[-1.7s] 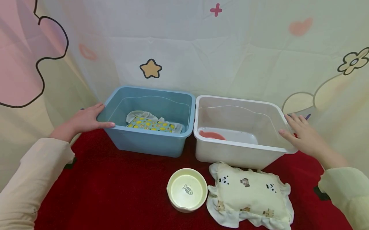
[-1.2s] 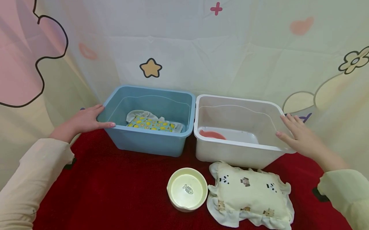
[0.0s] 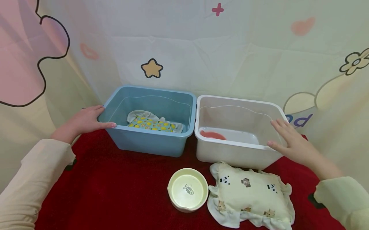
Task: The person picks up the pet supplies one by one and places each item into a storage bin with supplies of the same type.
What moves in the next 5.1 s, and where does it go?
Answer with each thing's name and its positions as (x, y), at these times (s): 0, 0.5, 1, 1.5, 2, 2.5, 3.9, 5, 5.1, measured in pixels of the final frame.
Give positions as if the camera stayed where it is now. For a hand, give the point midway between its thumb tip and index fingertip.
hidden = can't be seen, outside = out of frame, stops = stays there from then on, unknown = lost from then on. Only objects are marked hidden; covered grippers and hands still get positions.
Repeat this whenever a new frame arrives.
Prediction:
right hand: (265, 131) (262, 134) (260, 138) (258, 142) (255, 145) (255, 147) (254, 157) (248, 167) (248, 168)

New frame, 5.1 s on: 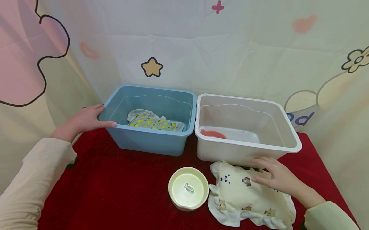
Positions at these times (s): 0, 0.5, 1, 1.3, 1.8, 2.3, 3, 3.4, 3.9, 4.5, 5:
right hand: (248, 167) (249, 167) (248, 169) (247, 170) (247, 172) (247, 172) (248, 175) (247, 176) (246, 180) stops

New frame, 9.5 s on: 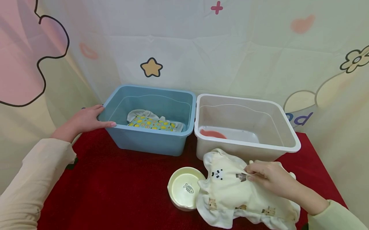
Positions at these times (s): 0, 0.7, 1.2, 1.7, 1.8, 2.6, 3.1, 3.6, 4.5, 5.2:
cream ruffled pet pillow with animal print: (247, 190) (242, 189) (239, 187) (238, 185) (237, 184) (234, 175) (230, 167) (225, 160) (213, 146) (205, 138)
right hand: (245, 173) (240, 170) (236, 169) (236, 166) (236, 165) (232, 156) (231, 149) (227, 142) (216, 130) (209, 122)

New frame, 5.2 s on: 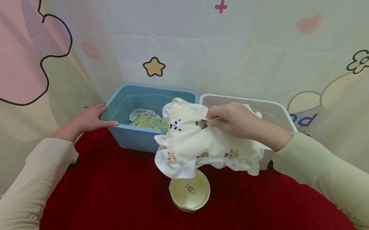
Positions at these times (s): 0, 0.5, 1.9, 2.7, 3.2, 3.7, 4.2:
cream ruffled pet pillow with animal print: (208, 139) (202, 133) (189, 123) (182, 119) (181, 118) (178, 119) (175, 118)
right hand: (212, 123) (206, 118) (194, 109) (188, 105) (186, 104) (182, 105) (181, 104)

